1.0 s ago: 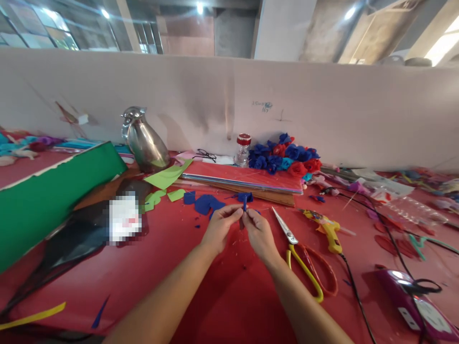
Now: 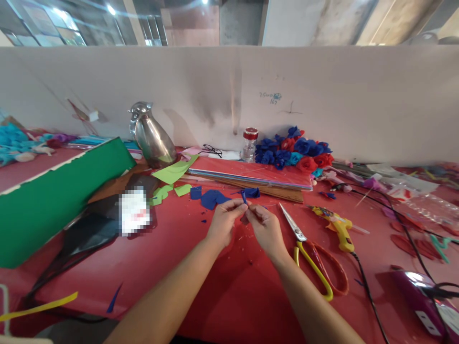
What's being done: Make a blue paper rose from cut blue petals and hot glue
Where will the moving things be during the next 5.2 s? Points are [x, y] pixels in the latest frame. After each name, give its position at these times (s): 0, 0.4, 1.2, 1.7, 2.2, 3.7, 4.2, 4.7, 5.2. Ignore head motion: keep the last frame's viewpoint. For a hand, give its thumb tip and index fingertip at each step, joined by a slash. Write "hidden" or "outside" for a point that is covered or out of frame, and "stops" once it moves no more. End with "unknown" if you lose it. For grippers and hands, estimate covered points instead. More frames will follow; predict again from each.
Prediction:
rolled blue paper rose bud: [244, 198] [201, 179] [214, 190] [215, 191] [217, 193] [224, 199] [216, 194] [224, 199] [235, 191]
blue paper petal: [257, 211] [257, 211] [257, 211] [258, 214] [260, 206] [239, 213] [247, 209] [237, 212] [250, 203]
left hand: [249, 205]/[247, 206] [208, 182]/[207, 186] [221, 200]/[222, 199] [234, 199]/[234, 197] [224, 203]/[227, 204] [244, 211]/[241, 206] [227, 198]/[226, 197] [245, 209]/[238, 209] [240, 199]/[242, 198]
right hand: [247, 210]/[243, 217] [257, 214]/[251, 215] [270, 210]/[267, 209] [268, 209]/[264, 209] [266, 208]/[264, 205] [244, 213]/[243, 215] [251, 210]/[249, 213] [247, 208]/[244, 205] [254, 205]/[254, 202]

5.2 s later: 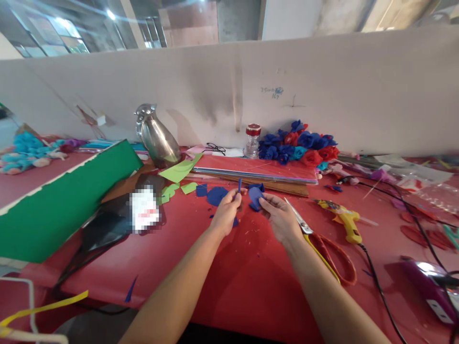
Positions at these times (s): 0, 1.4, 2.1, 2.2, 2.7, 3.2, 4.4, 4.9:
rolled blue paper rose bud: [240, 186] [250, 195] [251, 196] [250, 197] [250, 198] [251, 202] [251, 196] [253, 194]
left hand: [245, 194]/[247, 194] [253, 203]/[248, 205] [253, 203]/[246, 200] [253, 203]/[246, 200] [253, 203]/[251, 205] [255, 212]/[250, 206] [256, 204]/[253, 203] [256, 203]/[252, 204]
right hand: [259, 199]/[259, 197] [254, 203]/[257, 203] [254, 204]/[255, 201] [254, 205]/[255, 201] [254, 204]/[258, 198] [254, 209]/[255, 206] [255, 201]/[259, 203] [254, 201]/[257, 204]

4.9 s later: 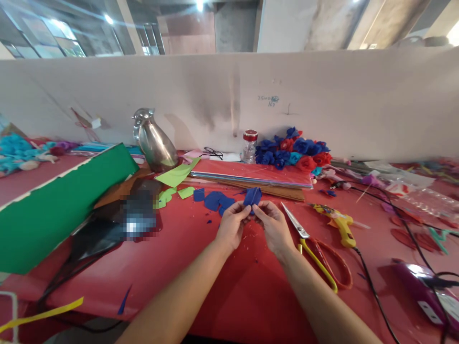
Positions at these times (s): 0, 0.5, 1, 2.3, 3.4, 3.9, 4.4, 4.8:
rolled blue paper rose bud: [251, 199] [252, 199] [253, 201] [252, 202] [241, 200] [245, 204] [247, 205] [249, 206]
blue paper petal: [253, 198] [254, 198] [255, 200] [257, 204] [261, 218] [260, 238] stops
yellow hot glue gun: [342, 225] [342, 225] [342, 225] [342, 225] [342, 225] [342, 225] [344, 220] [335, 237]
left hand: [254, 207]/[250, 208] [255, 208]/[251, 210] [256, 210]/[253, 212] [257, 213]/[251, 212] [259, 210]/[254, 211] [264, 222]/[258, 222] [258, 228]/[256, 230] [257, 227]/[256, 229]
right hand: [253, 206]/[256, 209] [254, 206]/[256, 204] [256, 206]/[255, 205] [276, 197]/[272, 205] [261, 219]/[258, 214] [391, 265]/[383, 259] [340, 228]/[343, 232] [322, 240]/[321, 245]

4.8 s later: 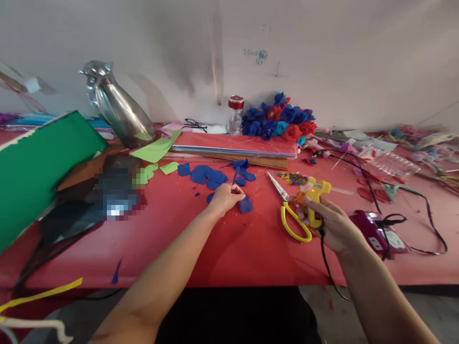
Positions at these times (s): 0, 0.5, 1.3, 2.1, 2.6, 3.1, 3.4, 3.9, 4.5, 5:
rolled blue paper rose bud: [235, 177] [238, 178] [239, 179] [239, 179] [239, 179] [240, 178] [238, 180] [236, 169] [243, 177] [244, 174]
blue paper petal: [245, 204] [245, 204] [245, 204] [245, 204] [245, 204] [245, 204] [245, 204] [253, 178] [261, 167] [265, 166]
yellow hot glue gun: [314, 195] [284, 209] hidden [278, 218] [296, 208] [313, 180] [321, 185] stops
left hand: [244, 196]/[243, 197] [244, 199]/[243, 200] [244, 201]/[244, 200] [244, 202]/[243, 199] [245, 202]/[243, 200] [248, 196]/[246, 193] [247, 196]/[243, 189] [240, 179]/[241, 181] [247, 181]/[247, 190] [248, 179]/[243, 185]
right hand: [302, 199]/[301, 204] [276, 215]/[278, 230] unknown

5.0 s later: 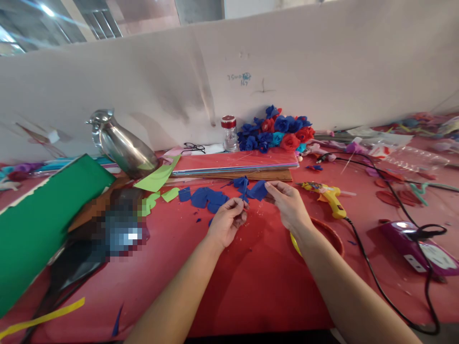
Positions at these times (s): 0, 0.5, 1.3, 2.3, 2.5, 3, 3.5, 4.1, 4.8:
blue paper petal: [259, 190] [260, 190] [252, 195] [250, 195] [251, 196] [250, 195] [247, 198] [239, 197] [235, 201]
right hand: [264, 183]/[263, 188] [264, 183]/[261, 187] [257, 188]/[254, 192] [258, 187]/[255, 192] [263, 184]/[259, 188] [264, 187]/[264, 184] [257, 192]/[259, 186] [250, 206]/[246, 199] [249, 206]/[247, 201]

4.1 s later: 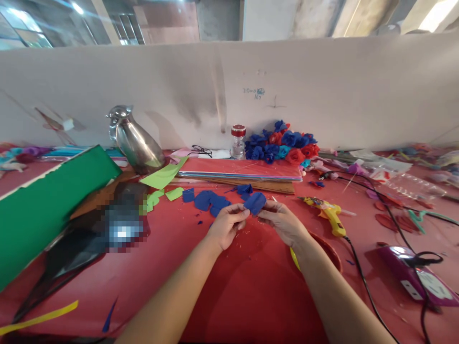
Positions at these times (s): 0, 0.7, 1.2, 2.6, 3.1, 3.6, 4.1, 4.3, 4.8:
rolled blue paper rose bud: [251, 204] [253, 206] [255, 205] [255, 201] [258, 204] [256, 201] [254, 196] [256, 197] [250, 200]
left hand: [253, 213]/[246, 214] [253, 214]/[249, 214] [253, 215]/[250, 211] [253, 210]/[251, 213] [255, 211]/[252, 215] [254, 210]/[251, 212] [256, 212]/[250, 212] [248, 206]/[247, 206] [248, 204]/[250, 208]
right hand: [255, 213]/[251, 206] [255, 213]/[252, 208] [256, 212]/[256, 208] [254, 210]/[254, 207] [255, 210]/[254, 206] [255, 206]/[256, 201] [252, 206]/[251, 208] [252, 206]/[251, 208] [249, 208]/[248, 215]

